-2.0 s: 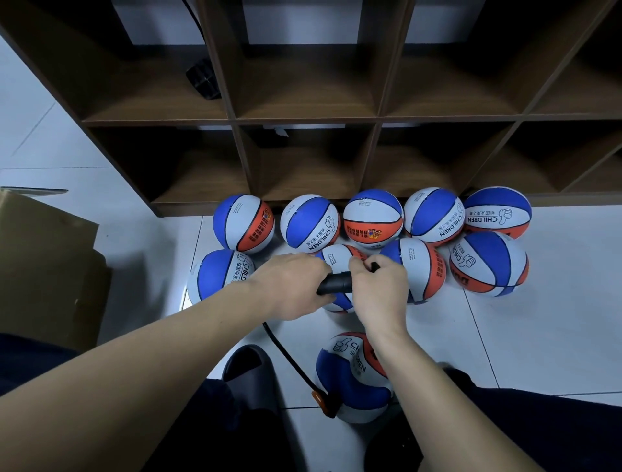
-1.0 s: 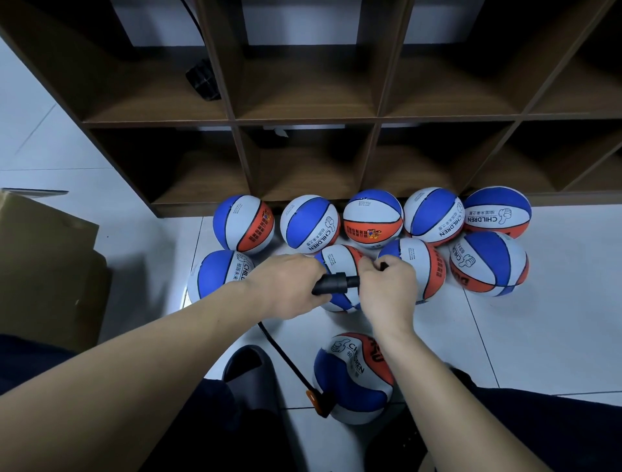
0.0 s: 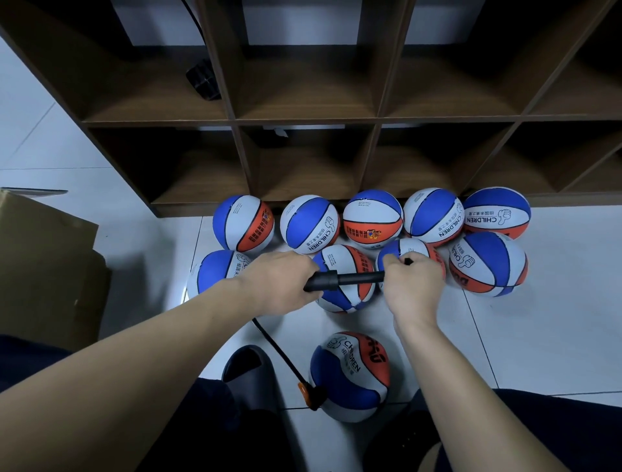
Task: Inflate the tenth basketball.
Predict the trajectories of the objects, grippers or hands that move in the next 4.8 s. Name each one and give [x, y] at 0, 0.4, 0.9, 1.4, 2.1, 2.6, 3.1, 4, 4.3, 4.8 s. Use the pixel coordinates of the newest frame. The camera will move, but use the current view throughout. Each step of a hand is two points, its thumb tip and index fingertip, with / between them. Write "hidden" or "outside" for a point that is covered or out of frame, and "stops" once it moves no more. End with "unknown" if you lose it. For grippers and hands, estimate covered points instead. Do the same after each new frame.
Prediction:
left hand: [319, 287]/[302, 288] [331, 292]/[313, 292] [324, 287]/[308, 285] [325, 289]/[311, 290] [331, 293]/[312, 290] [325, 287]/[308, 288] [332, 291]/[314, 290] [329, 290]/[312, 292] [331, 289]/[315, 290] [315, 280]/[298, 280]
right hand: [389, 263]/[403, 278] [363, 265]/[374, 284] [395, 247]/[404, 267] [377, 261]/[386, 278] [378, 249]/[387, 268] [382, 253]/[390, 271] [354, 257]/[362, 279] [362, 261]/[371, 282] [355, 256]/[363, 280] [397, 248]/[407, 270]

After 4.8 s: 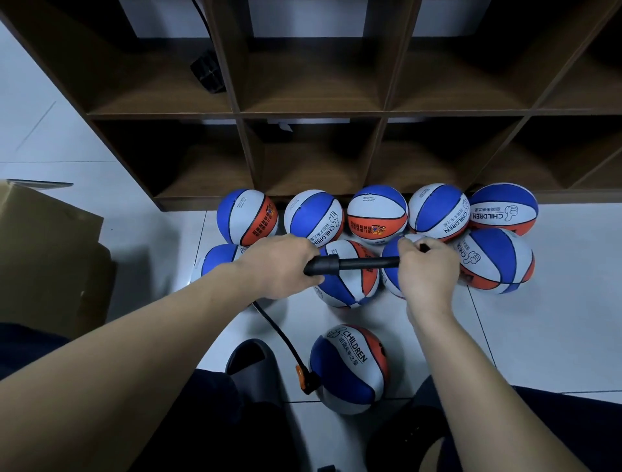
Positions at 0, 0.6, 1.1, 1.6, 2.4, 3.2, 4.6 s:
black hand air pump: [328, 265] [337, 278] [330, 265] [340, 276] [331, 268] [341, 277] [329, 268]
left hand: [319, 274]/[302, 274] [334, 284]/[317, 284] [322, 273]/[307, 273] [332, 281]/[316, 281] [322, 274]/[306, 274] [332, 283]/[318, 282] [321, 281]/[305, 278]
right hand: [403, 243]/[412, 265] [359, 251]/[365, 278] [410, 237]/[418, 257] [369, 254]/[376, 276] [401, 256]/[414, 268] [358, 253]/[368, 276] [407, 240]/[420, 264]

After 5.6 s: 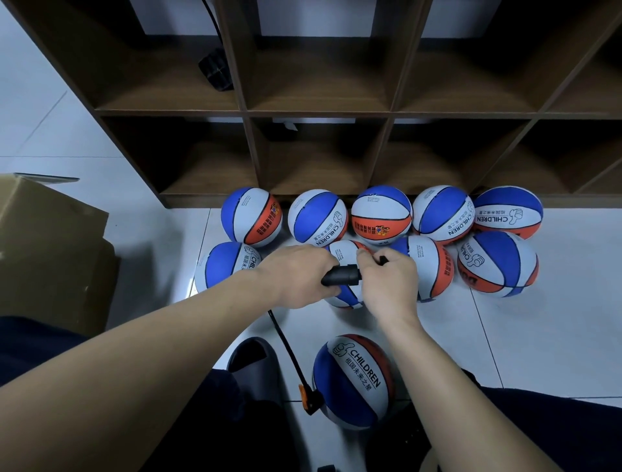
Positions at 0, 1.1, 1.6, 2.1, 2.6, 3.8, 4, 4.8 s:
black hand air pump: [342, 275] [340, 278] [329, 266] [340, 278] [334, 267] [337, 272] [332, 267] [342, 274]
left hand: [337, 285]/[320, 282] [334, 285]/[316, 285] [320, 273]/[304, 274] [331, 282]/[315, 284] [325, 276]/[310, 275] [329, 282]/[313, 279] [325, 275]/[310, 273] [339, 282]/[322, 280]
right hand: [364, 251]/[373, 276] [359, 253]/[366, 276] [405, 252]/[417, 267] [364, 253]/[369, 278] [396, 243]/[410, 264] [378, 249]/[389, 272] [409, 246]/[423, 264] [361, 250]/[370, 275]

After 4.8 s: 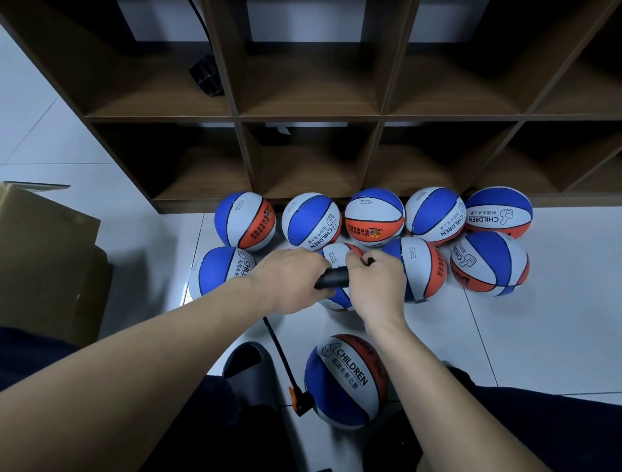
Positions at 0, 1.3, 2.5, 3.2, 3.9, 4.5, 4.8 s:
left hand: [332, 285]/[315, 284] [332, 286]/[316, 283] [331, 287]/[316, 284] [322, 281]/[307, 284] [318, 283]/[301, 280] [328, 282]/[310, 284] [331, 285]/[313, 286]
right hand: [353, 253]/[363, 278] [359, 253]/[372, 275] [354, 258]/[365, 277] [363, 255]/[371, 275] [396, 251]/[411, 266] [358, 252]/[363, 275] [351, 253]/[357, 278]

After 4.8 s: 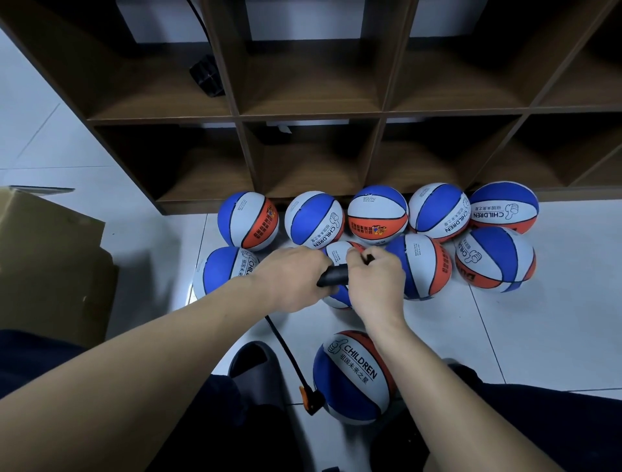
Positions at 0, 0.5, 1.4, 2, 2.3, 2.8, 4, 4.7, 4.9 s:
black hand air pump: [334, 275] [324, 269] [332, 274] [335, 278] [339, 280] [328, 273] [323, 269] [339, 276] [335, 274]
left hand: [335, 283]/[317, 284] [321, 278]/[305, 277] [326, 283]/[309, 281] [328, 282]/[313, 284] [334, 283]/[319, 286] [321, 284]/[304, 281] [317, 279]/[302, 277] [332, 278]/[319, 279] [327, 280]/[312, 280]
right hand: [354, 251]/[361, 276] [402, 253]/[414, 267] [376, 252]/[388, 271] [364, 260]/[377, 275] [355, 262]/[366, 277] [402, 253]/[417, 263] [404, 254]/[415, 265] [358, 259]/[367, 275] [365, 257]/[374, 275]

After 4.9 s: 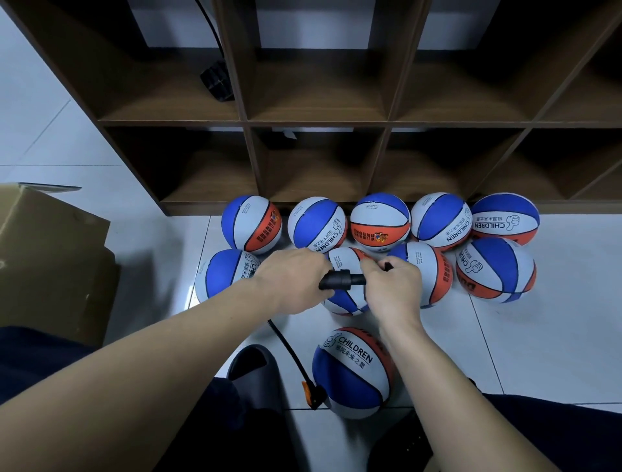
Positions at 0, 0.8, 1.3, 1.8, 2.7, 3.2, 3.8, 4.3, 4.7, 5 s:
right hand: [368, 263]/[377, 281] [363, 267]/[369, 284] [394, 257]/[406, 273] [381, 263]/[390, 280] [405, 259]/[418, 271] [361, 265]/[369, 283] [406, 261]/[417, 276] [373, 253]/[380, 273] [356, 257]/[366, 279] [393, 258]/[412, 274]

